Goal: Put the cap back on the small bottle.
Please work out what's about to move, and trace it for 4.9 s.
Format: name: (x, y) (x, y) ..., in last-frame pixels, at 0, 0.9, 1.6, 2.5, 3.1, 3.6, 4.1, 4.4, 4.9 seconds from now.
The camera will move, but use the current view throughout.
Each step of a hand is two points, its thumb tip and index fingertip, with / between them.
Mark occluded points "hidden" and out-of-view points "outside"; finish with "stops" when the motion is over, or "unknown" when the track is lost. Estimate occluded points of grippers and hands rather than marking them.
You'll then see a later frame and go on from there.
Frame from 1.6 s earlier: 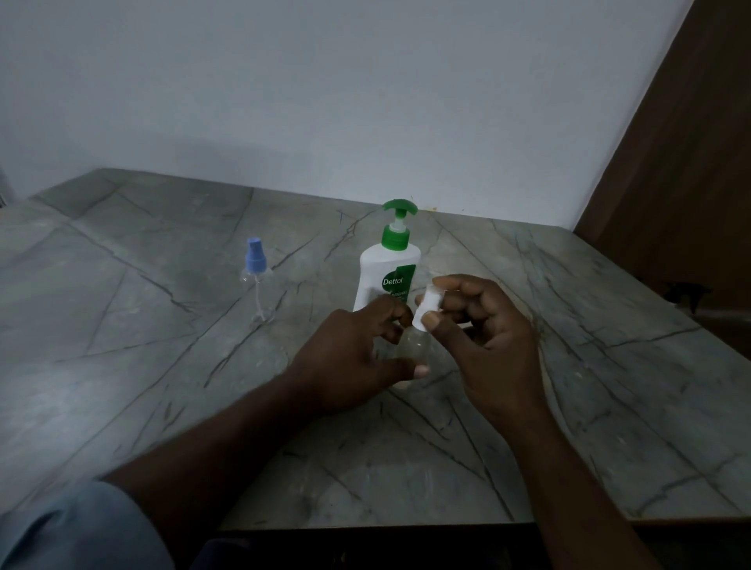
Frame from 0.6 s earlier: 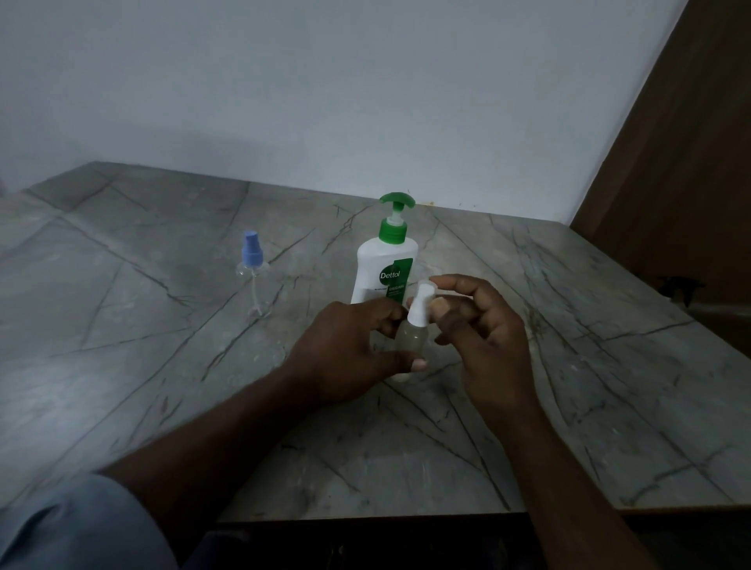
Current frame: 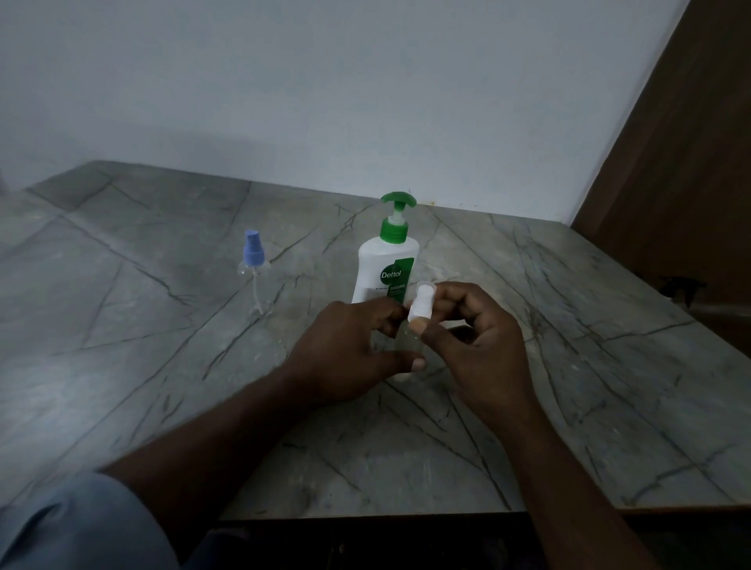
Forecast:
left hand: (424, 357)/(412, 320) (426, 362)/(413, 320) (426, 360)/(410, 326) (428, 363)/(411, 321) (431, 357)/(417, 325) (418, 356)/(414, 326) (425, 361)/(412, 333) (415, 356)/(418, 327) (423, 361)/(405, 334)
right hand: (417, 321)/(427, 293) (413, 324)/(433, 300) (422, 319)/(419, 300) (404, 322)/(425, 316) (406, 324)/(427, 318) (404, 328)/(423, 329) (407, 328)/(425, 330) (406, 328)/(425, 329) (410, 325)/(429, 333)

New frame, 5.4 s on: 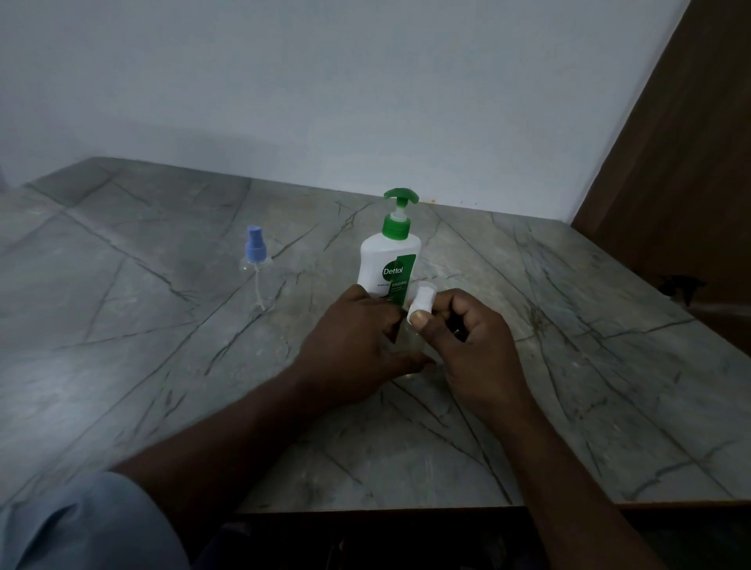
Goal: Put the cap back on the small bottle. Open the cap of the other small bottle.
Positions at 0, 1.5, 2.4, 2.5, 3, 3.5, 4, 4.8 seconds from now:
small clear slim spray bottle: (408, 343) (427, 326) (433, 294) (434, 288) stops
white spray cap: (422, 303) (443, 284) (446, 254) stops
small clear round-shouldered bottle: (258, 283) (262, 276) (344, 305) (350, 307) (386, 335) (387, 330) (391, 338) (390, 338)
blue spray cap with tube: (255, 244) (256, 243) (350, 271) (360, 274) (409, 302) (408, 299) (418, 304) (417, 303)
left hand: (430, 359)/(408, 333) (292, 276)/(261, 260) (382, 318)/(356, 287) (392, 318)/(364, 291) (418, 356)/(394, 318) (419, 343)/(396, 317) (425, 355)/(402, 313) (424, 354)/(400, 318)
right hand: (412, 314)/(421, 317) (428, 306)/(444, 291) (435, 275)/(454, 262) (452, 264)/(470, 260) (381, 311)/(406, 309) (398, 311)/(402, 281) (398, 310)/(415, 285) (406, 311)/(420, 269)

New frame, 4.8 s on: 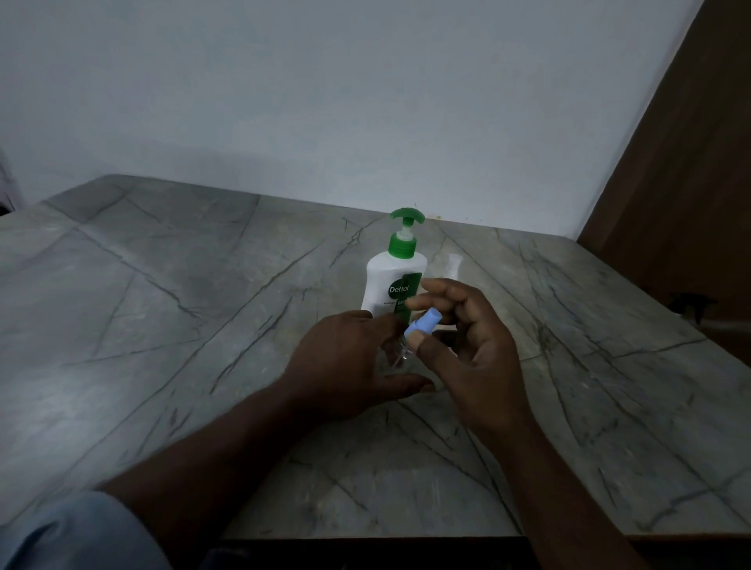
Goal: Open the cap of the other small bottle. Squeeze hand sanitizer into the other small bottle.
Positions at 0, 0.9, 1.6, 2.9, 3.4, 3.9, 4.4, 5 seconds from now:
small clear round-shouldered bottle: (397, 358) (375, 320) (382, 324) (354, 293) (371, 251) (372, 243) (367, 241) (366, 247)
blue spray cap with tube: (424, 324) (500, 315) (432, 337) stops
left hand: (431, 376)/(406, 338) (409, 328)/(381, 307) (415, 338)/(388, 312) (401, 300)/(351, 271) (417, 250)/(378, 226) (402, 240)/(378, 215) (366, 221)/(375, 229) (393, 262)/(372, 234)
right hand: (413, 332)/(426, 290) (475, 311)/(490, 308) (446, 339)/(451, 326) (483, 216)/(487, 221) (404, 118)/(410, 139) (350, 183)/(364, 190) (344, 191)/(349, 199) (349, 179)/(361, 198)

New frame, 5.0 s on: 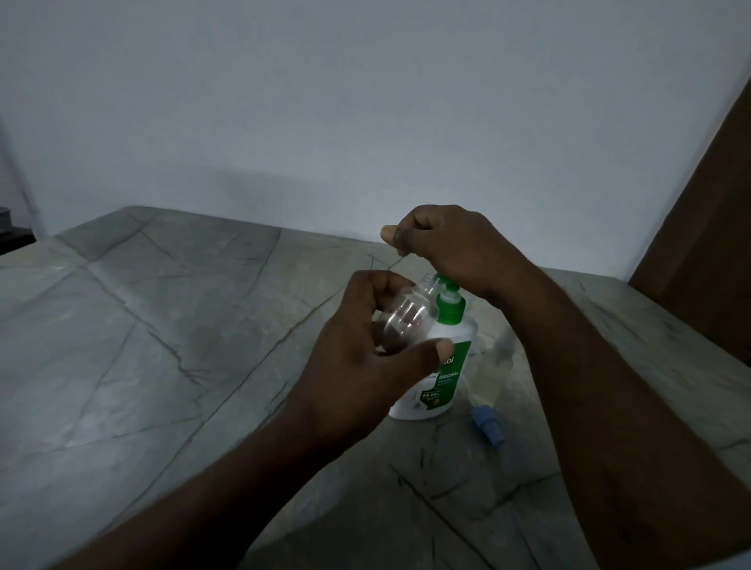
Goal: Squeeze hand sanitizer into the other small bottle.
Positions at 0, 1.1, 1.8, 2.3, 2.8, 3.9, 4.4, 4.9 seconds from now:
small clear round-shouldered bottle: (410, 315) (399, 323) (397, 324) (396, 326) (396, 323) stops
left hand: (447, 339)/(417, 297) (412, 307)/(402, 307) (373, 279)/(422, 325) (373, 282)/(417, 317) (374, 278)/(412, 316) (369, 278)/(410, 311) (367, 283)/(406, 319) (372, 280)/(418, 294)
right hand: (386, 224)/(398, 245) (393, 220)/(399, 251) (392, 219)/(397, 251) (391, 236)/(393, 268) (393, 236)/(393, 271) (396, 217)/(410, 250) (392, 234)/(397, 277) (395, 215)/(407, 247)

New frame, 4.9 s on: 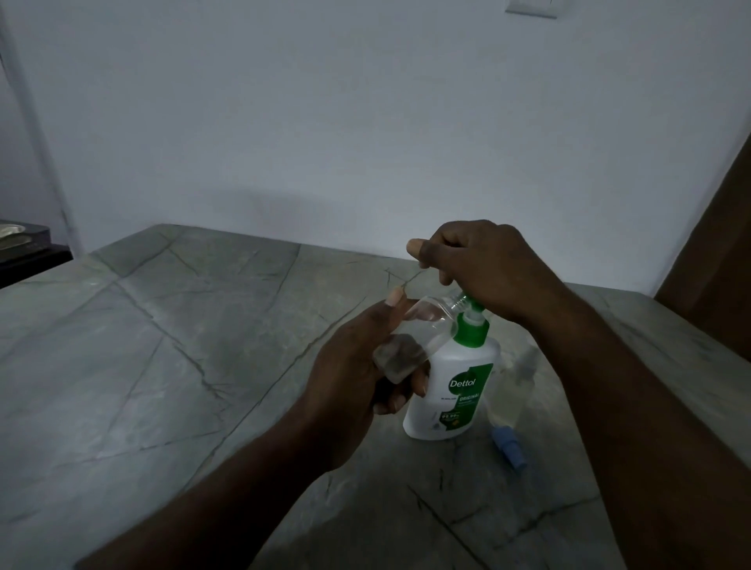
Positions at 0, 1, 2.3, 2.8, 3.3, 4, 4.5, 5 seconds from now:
left hand: (392, 299)/(437, 313) (395, 295)/(433, 326) (394, 293)/(439, 322) (398, 298)/(439, 326) (400, 298)/(441, 325) (400, 298)/(440, 316) (407, 304)/(445, 329) (407, 304)/(449, 320)
right hand: (413, 234)/(425, 265) (408, 253)/(415, 286) (419, 228)/(431, 273) (409, 253)/(416, 297) (413, 244)/(418, 287) (420, 234)/(433, 267) (416, 248)/(421, 289) (419, 235)/(434, 267)

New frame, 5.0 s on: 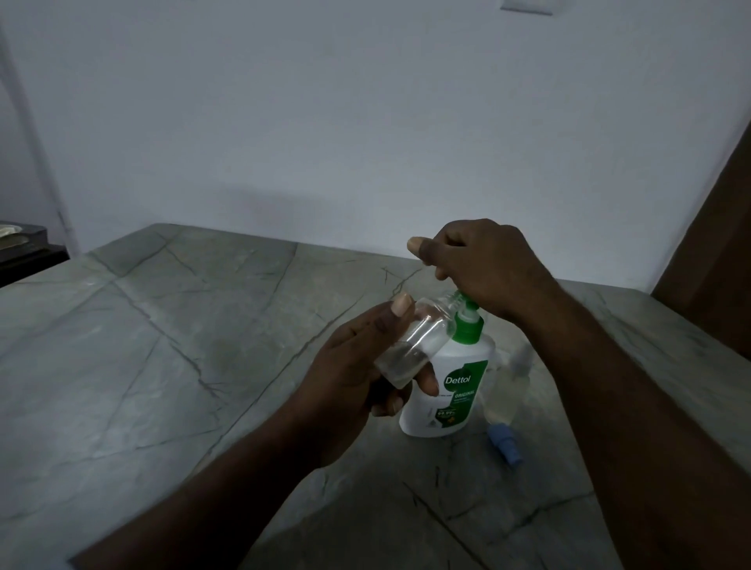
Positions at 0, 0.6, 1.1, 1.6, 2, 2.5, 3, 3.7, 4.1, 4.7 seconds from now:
right hand: (413, 232)/(428, 263) (401, 260)/(408, 284) (399, 258)/(413, 273) (404, 242)/(420, 261) (400, 254)/(419, 275) (400, 259)/(414, 282) (401, 259)/(411, 294) (403, 255)/(414, 285) stops

